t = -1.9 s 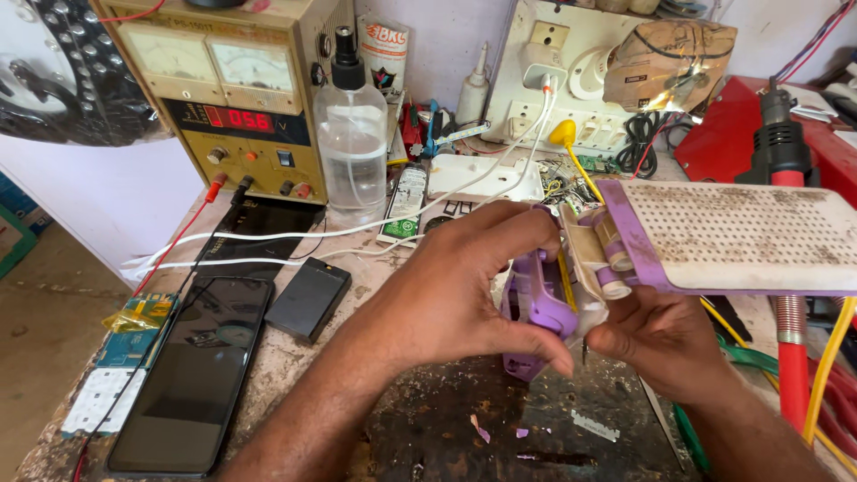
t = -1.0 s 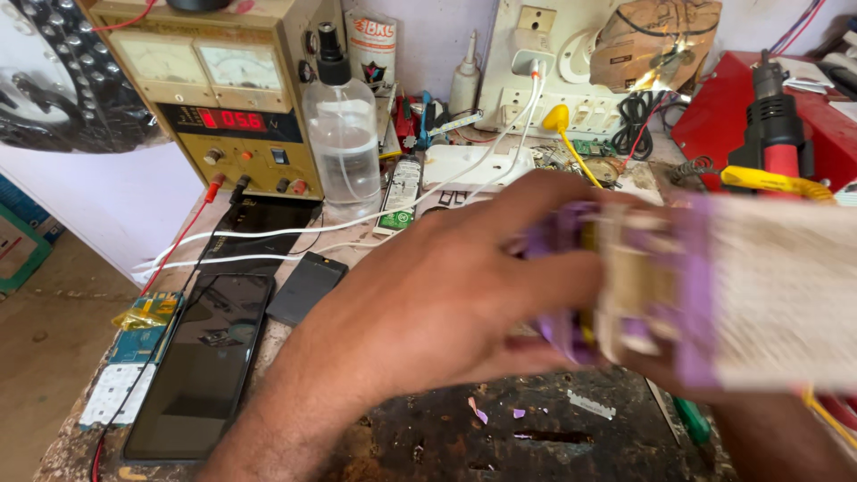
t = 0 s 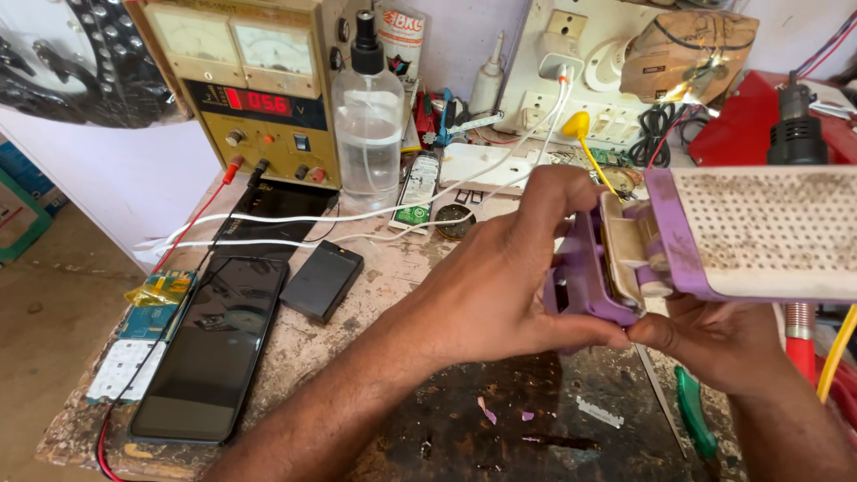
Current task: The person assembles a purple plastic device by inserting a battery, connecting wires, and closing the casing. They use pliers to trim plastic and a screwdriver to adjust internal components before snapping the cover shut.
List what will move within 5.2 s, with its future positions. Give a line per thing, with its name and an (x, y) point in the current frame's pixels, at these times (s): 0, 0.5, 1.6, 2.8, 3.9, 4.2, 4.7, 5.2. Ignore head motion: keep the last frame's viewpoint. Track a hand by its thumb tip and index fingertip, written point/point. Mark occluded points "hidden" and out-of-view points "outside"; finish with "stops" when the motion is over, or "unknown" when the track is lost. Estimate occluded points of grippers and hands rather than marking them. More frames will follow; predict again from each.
purple and white folding LED lamp: (676, 248) (650, 221) (620, 241) (656, 268) (535, 327) (506, 300) (473, 223) (449, 177)
left hand: (618, 340)/(585, 202) (612, 295)/(586, 167) (583, 270)/(567, 228) (622, 273)/(606, 217) (520, 214)/(577, 206) (546, 225)/(567, 199) (517, 226)/(534, 214) (489, 195)/(504, 206)
right hand: (641, 328)/(670, 237) (634, 296)/(647, 220) (627, 248)/(624, 229) (690, 252)/(672, 205) (577, 283)/(601, 224) (578, 258)/(606, 200) (544, 301)/(593, 194) (631, 259)/(629, 240)

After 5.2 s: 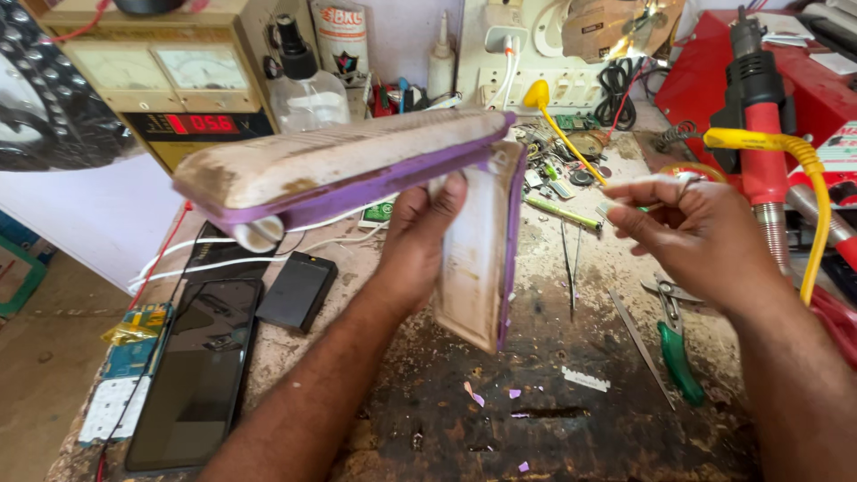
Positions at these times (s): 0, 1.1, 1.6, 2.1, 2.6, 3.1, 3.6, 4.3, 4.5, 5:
purple and white folding LED lamp: (415, 167) (430, 174) (428, 173) (427, 178) (442, 198) (436, 203) (416, 217) (390, 185) stops
black metal tweezers: (572, 265) (606, 205) (716, 154) (680, 150) (628, 199) (629, 183) (584, 211) (665, 239) (655, 242) (593, 303)
left hand: (457, 180)/(477, 188) (469, 179)/(485, 174) (470, 178)/(483, 169) (473, 181)/(494, 179) (474, 199)/(480, 183) (468, 199)/(474, 184) (485, 200)/(480, 142) (437, 177)/(448, 156) (437, 174)/(445, 152) (435, 174)/(435, 155)
right hand: (611, 221)/(608, 202) (631, 205)/(618, 145) (680, 144)/(668, 128) (619, 167)/(622, 155) (548, 189)/(563, 178) (544, 183)/(557, 172) (527, 202)/(545, 188) (608, 231)/(627, 211) (590, 244)/(619, 220) (535, 270)/(545, 264)

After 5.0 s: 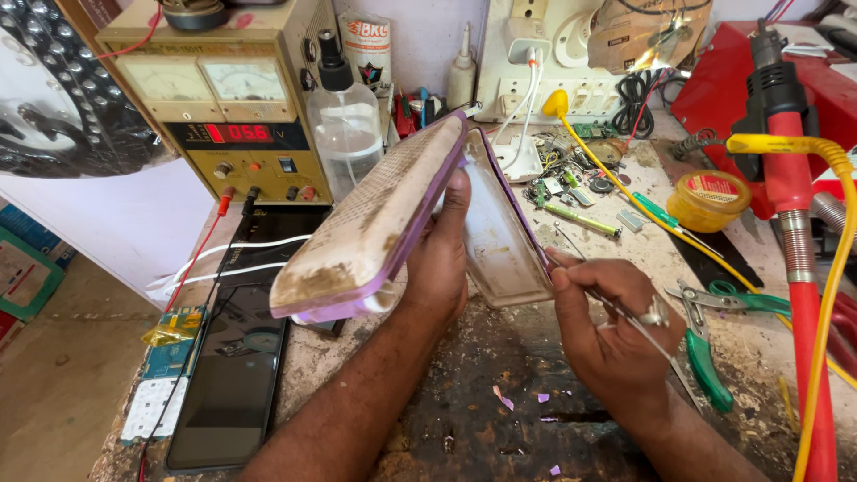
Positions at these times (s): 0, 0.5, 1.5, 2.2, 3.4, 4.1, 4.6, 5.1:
purple and white folding LED lamp: (415, 194) (420, 206) (402, 199) (425, 232) (439, 257) (447, 240) (471, 176) (514, 231)
black metal tweezers: (619, 308) (577, 314) (592, 323) (640, 294) (659, 290) (665, 269) (609, 232) (602, 306)
left hand: (457, 181)/(454, 162) (457, 184)/(455, 156) (437, 195)/(441, 161) (470, 205)/(471, 165) (487, 222)/(477, 176) (497, 222)/(494, 165) (496, 187)/(494, 184) (532, 239)/(529, 254)
right hand: (557, 276)/(567, 270) (540, 278)/(545, 269) (530, 292)/(547, 288) (544, 260)/(575, 241) (563, 253)/(572, 244) (573, 246)/(581, 236) (592, 262)/(592, 231) (593, 239)/(586, 192)

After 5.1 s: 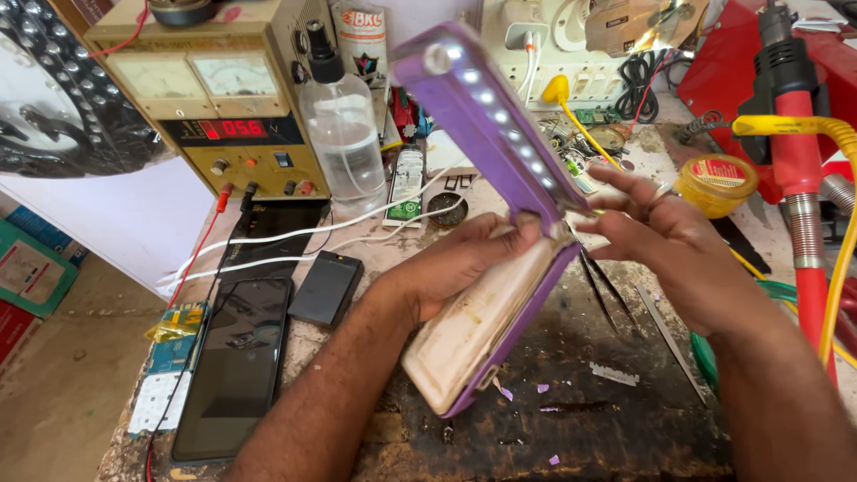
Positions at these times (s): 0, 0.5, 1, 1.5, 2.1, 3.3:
purple and white folding LED lamp: (516, 221) (596, 250) (633, 209) (626, 210) (613, 224) (608, 222)
left hand: (533, 229)/(532, 244) (507, 248)/(537, 226) (556, 227)/(549, 193) (560, 256)/(561, 217) (518, 244)/(532, 218) (524, 220)/(426, 154)
right hand: (595, 227)/(588, 180) (611, 262)/(587, 204) (608, 233)/(644, 180) (629, 219)/(667, 178) (566, 249)/(618, 199) (572, 257)/(606, 216)

